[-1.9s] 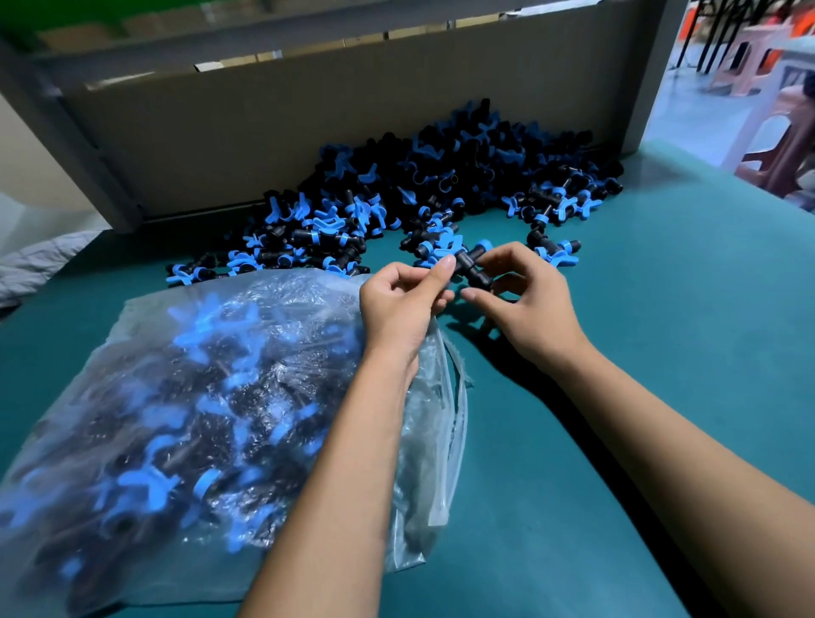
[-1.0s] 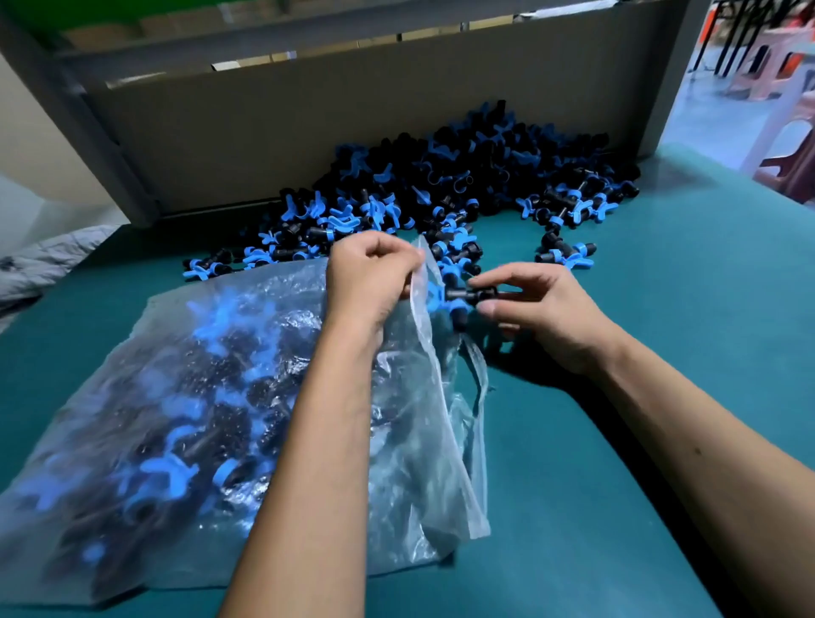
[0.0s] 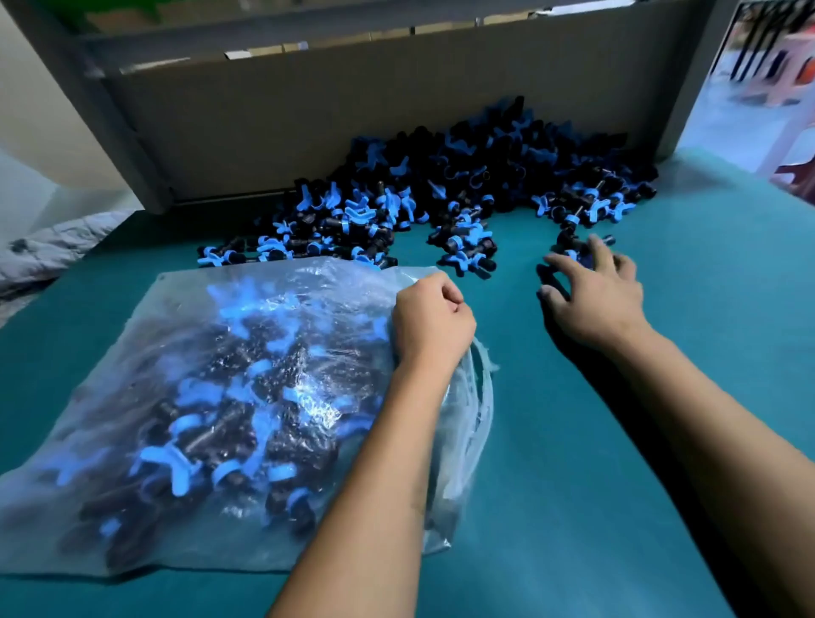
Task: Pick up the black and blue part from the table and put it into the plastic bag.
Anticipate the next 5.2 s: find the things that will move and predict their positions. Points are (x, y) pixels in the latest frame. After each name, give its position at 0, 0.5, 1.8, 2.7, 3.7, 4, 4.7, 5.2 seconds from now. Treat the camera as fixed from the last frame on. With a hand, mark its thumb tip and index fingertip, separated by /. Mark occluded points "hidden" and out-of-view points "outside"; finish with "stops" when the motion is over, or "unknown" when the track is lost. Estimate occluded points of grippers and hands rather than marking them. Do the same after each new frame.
black and blue valve part: (579, 250) (500, 287) (496, 277) (520, 246) hidden hidden hidden hidden
black and blue valve part: (467, 261) (467, 261) (467, 261) (467, 261) hidden hidden (476, 279) (498, 270)
left hand: (449, 307)/(459, 304) (505, 279)/(494, 262) (487, 299)/(479, 287) (485, 272)/(458, 290) (448, 204)/(450, 199) (439, 202)/(441, 199) (443, 299)/(445, 295) (486, 291)/(483, 272)
right hand: (543, 290)/(549, 260) (513, 268)/(499, 282) (508, 288)/(508, 277) (540, 260)/(528, 262) (412, 352)/(402, 322) (387, 358)/(377, 343) (485, 298)/(500, 295) (519, 266)/(518, 269)

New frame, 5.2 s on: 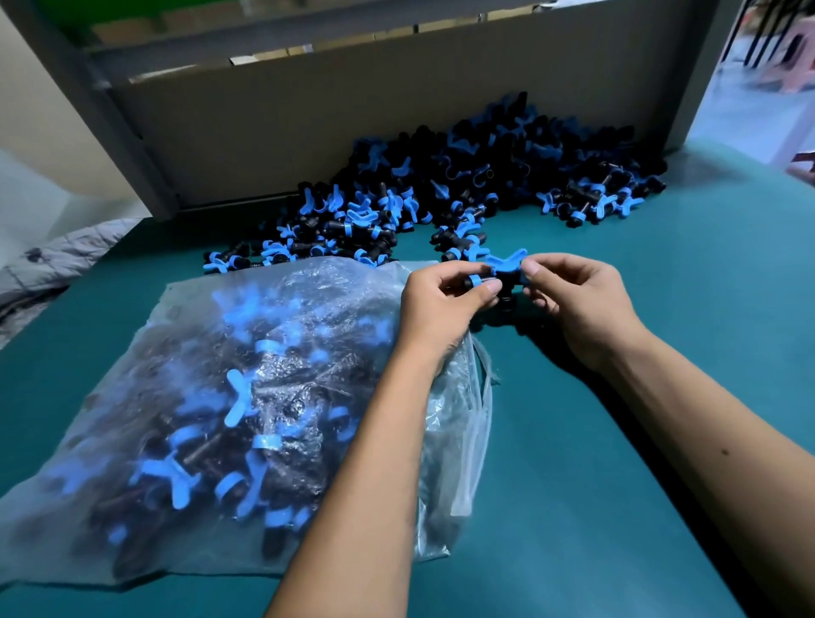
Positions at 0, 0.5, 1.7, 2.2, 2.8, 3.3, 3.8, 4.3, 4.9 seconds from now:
black and blue valve part: (502, 270) (507, 274) (549, 233) hidden hidden hidden hidden hidden hidden
black and blue valve part: (462, 247) (462, 247) (462, 247) hidden hidden (456, 244) (506, 291) (510, 275) (508, 274)
left hand: (490, 292)/(487, 273) (489, 285)/(473, 285) (441, 325)/(437, 312) (456, 208)/(460, 205) (452, 203)/(455, 201) (451, 302)/(455, 305) (493, 311)/(504, 266) (502, 288)/(495, 273) (502, 292)/(494, 287)
right hand: (522, 266)/(522, 269) (542, 262)/(549, 252) (571, 242)/(553, 264) (427, 330)/(423, 313) (415, 301)/(440, 304) (475, 292)/(452, 252) (495, 294)/(506, 280) (523, 271)/(524, 270) (524, 267)/(526, 277)

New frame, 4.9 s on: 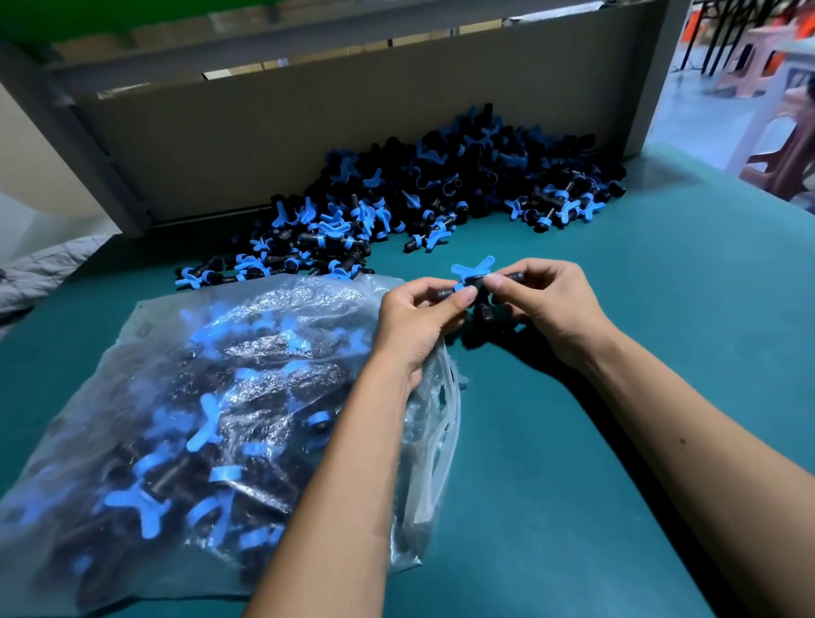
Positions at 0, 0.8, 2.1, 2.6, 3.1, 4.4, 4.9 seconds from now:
black and blue valve part: (344, 269) (344, 269) hidden hidden hidden (459, 301) (472, 288)
left hand: (470, 298)/(462, 293) (462, 261)/(452, 290) (422, 221)/(429, 217) (371, 241)/(370, 246) (351, 267)/(355, 271) (451, 283)/(446, 294) (448, 293)/(441, 291)

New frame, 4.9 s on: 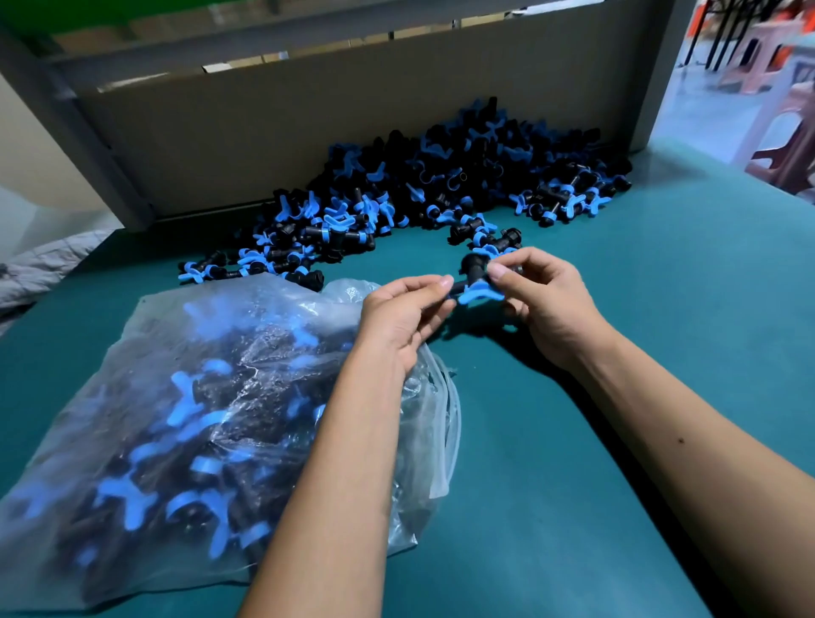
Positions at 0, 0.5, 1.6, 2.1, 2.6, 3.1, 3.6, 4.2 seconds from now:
translucent plastic zip bag: (236, 440) (236, 440) (239, 436) (247, 426) (242, 423) (237, 428) stops
black and blue valve part: (498, 243) (498, 243) (498, 243) (498, 243) (498, 243) (493, 258) (482, 273) (474, 275)
left hand: (453, 287)/(446, 285) (442, 274)/(436, 283) (404, 310)/(416, 295) (440, 224)/(450, 215) (429, 214)/(434, 207) (428, 291)/(434, 288) (470, 287)/(463, 275) (466, 279)/(441, 284)
right hand: (487, 269)/(494, 272) (516, 244)/(498, 247) (502, 270)/(488, 269) unknown

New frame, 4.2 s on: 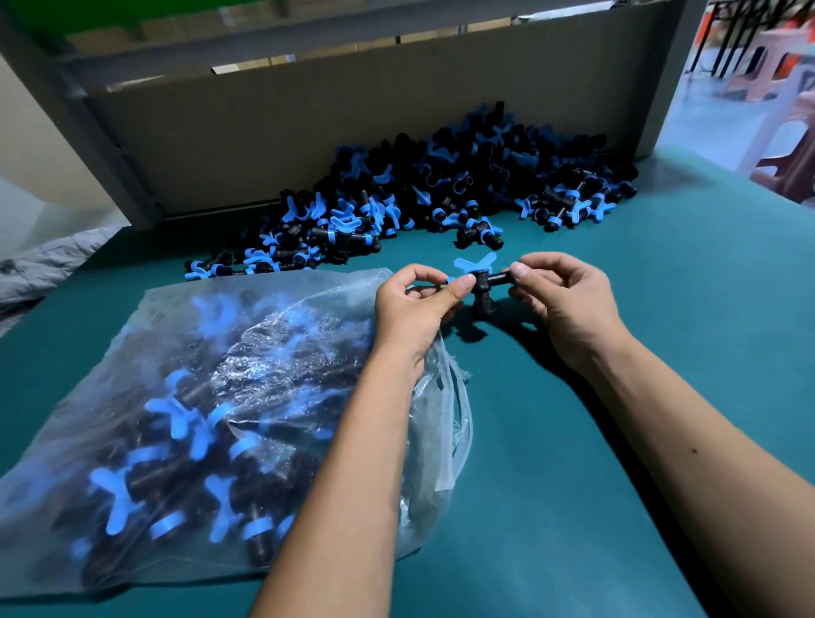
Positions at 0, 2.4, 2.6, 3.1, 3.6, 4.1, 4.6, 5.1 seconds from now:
black and blue valve part: (479, 234) (479, 234) (472, 233) (471, 252) (476, 284) (473, 283) (485, 277) (489, 275)
left hand: (472, 283)/(446, 287) (422, 235)/(425, 229) (446, 299)/(451, 295) (441, 287)/(437, 302) (433, 276)/(432, 293) (457, 279)/(457, 283) (459, 287)/(454, 285) (461, 291)/(456, 283)
right hand: (515, 270)/(520, 267) (424, 282)/(434, 297) (477, 274)/(473, 246) (481, 276)/(489, 274) (479, 302)/(502, 297) (495, 291)/(489, 287) (509, 277)/(508, 273) (513, 277)/(512, 269)

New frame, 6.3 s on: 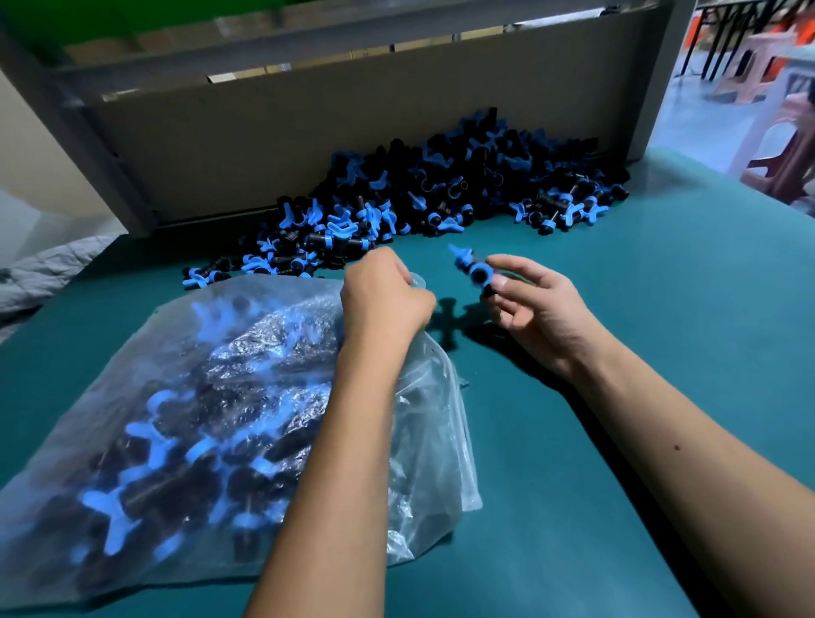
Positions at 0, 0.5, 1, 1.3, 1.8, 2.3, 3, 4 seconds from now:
black and blue valve part: (551, 217) (551, 217) (551, 217) (551, 217) (517, 238) (469, 264) (466, 280) (479, 272)
left hand: (411, 297)/(408, 285) (442, 212)/(440, 211) (428, 240)/(425, 236) (441, 312)/(446, 309) (446, 318)/(450, 312) (464, 310)/(452, 278) (454, 291)/(441, 282) (446, 281)/(443, 279)

